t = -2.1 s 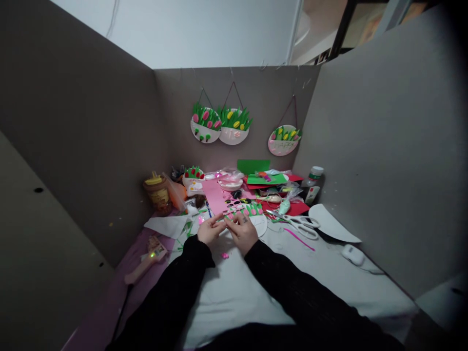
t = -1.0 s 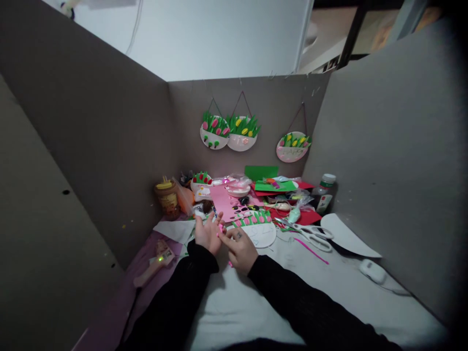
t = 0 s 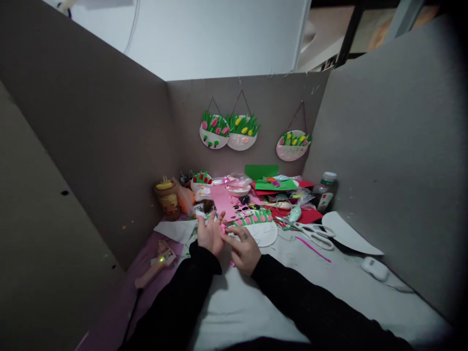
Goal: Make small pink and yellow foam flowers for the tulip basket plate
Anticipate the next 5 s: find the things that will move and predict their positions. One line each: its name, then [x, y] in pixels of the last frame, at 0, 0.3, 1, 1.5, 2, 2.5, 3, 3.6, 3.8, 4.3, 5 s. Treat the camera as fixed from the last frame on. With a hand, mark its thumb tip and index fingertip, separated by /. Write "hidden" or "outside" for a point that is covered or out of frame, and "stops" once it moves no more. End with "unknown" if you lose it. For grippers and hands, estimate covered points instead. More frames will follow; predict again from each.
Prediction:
right hand: [235, 250]/[220, 235] [234, 256]/[217, 238] [234, 257]/[217, 236] [234, 262]/[212, 244] [234, 259]/[215, 236] [234, 261]/[213, 240] [232, 262]/[214, 235] [232, 257]/[216, 234] [232, 253]/[218, 231] [232, 258]/[216, 231] [234, 259]/[216, 234]

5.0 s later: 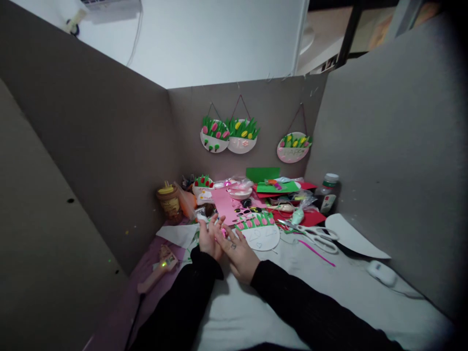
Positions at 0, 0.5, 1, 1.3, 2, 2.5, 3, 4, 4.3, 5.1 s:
right hand: [235, 264]/[217, 238] [233, 265]/[213, 243] [232, 265]/[215, 239] [231, 265]/[214, 240] [233, 264]/[217, 240] [234, 260]/[217, 240] [235, 260]/[215, 241] [233, 260]/[215, 243] [233, 260]/[215, 242] [229, 254]/[217, 239]

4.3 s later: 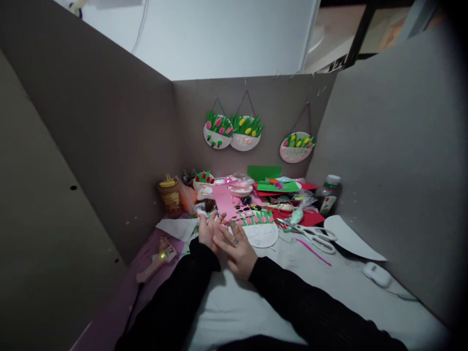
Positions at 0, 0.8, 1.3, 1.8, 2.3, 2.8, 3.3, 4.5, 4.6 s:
small pink foam clay ball: hidden hidden [222, 238] [232, 234] [231, 234] [229, 256] [233, 261] stops
right hand: [232, 255]/[215, 236] [228, 249]/[217, 233] [224, 241]/[220, 239] [233, 236]/[229, 233] [232, 236]/[228, 234] [245, 241]/[239, 234] [243, 248]/[237, 238] [239, 259]/[234, 260] [239, 258]/[234, 260]

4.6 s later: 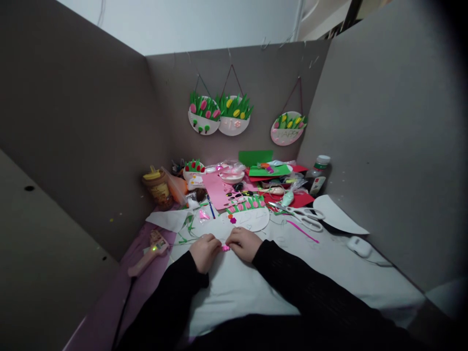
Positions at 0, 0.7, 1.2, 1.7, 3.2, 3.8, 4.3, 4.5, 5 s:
pink foam clay lump: hidden [208, 238] [216, 229] [220, 223] [223, 225] hidden hidden hidden [217, 233]
left hand: [223, 246]/[223, 250] [205, 220]/[210, 217] [207, 211]/[217, 211] [220, 220]/[219, 218] [223, 221]/[223, 229] [223, 220]/[221, 230] [216, 219]/[214, 215] [216, 217]/[217, 221] [222, 223]/[220, 220]
right hand: [230, 245]/[225, 247] [230, 234]/[223, 232] [221, 227]/[218, 227] [224, 225]/[221, 221] [228, 222]/[223, 223] [228, 223]/[224, 223] [229, 222]/[222, 219] [229, 222]/[223, 219] [228, 224]/[228, 221]

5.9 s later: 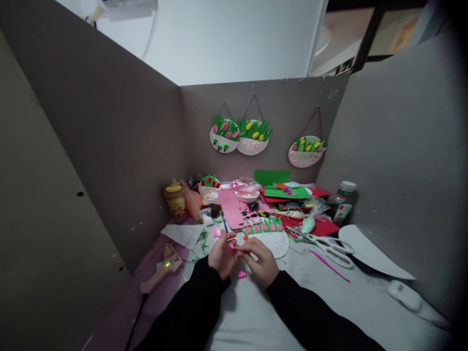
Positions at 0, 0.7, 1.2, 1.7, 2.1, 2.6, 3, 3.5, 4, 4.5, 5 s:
pink foam clay lump: [233, 246] [229, 241] [231, 242] [227, 239] stops
small pink foam clay ball: [237, 253] [224, 253] [224, 256] [223, 259] [222, 256] [220, 254] [222, 254] [221, 254] [223, 251] hidden hidden
left hand: [225, 229]/[234, 236] [207, 232]/[224, 230] [206, 232]/[225, 230] [206, 231]/[224, 228] [205, 232]/[222, 229] [206, 230]/[220, 230] [209, 231]/[224, 231] [206, 230]/[222, 229] stops
right hand: [243, 253]/[238, 251] [232, 280]/[222, 251] [231, 288]/[223, 255] [232, 286]/[223, 258] [228, 290]/[219, 260] [230, 286]/[221, 254] [228, 280]/[221, 250] [226, 283]/[221, 252] [228, 273]/[223, 247] [225, 282]/[219, 253] [228, 275]/[222, 251]

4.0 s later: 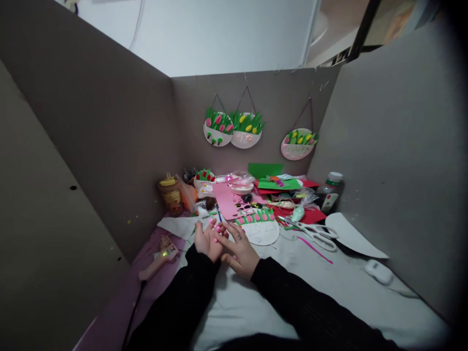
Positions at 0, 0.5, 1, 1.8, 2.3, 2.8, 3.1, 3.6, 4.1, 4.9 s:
right hand: [220, 260]/[216, 236] [218, 268]/[213, 242] [220, 262]/[215, 240] [219, 267]/[213, 245] [220, 261]/[215, 242] [218, 269]/[213, 244] [219, 273]/[214, 245] [220, 265]/[215, 243] [219, 270]/[213, 245] [218, 262]/[214, 238]

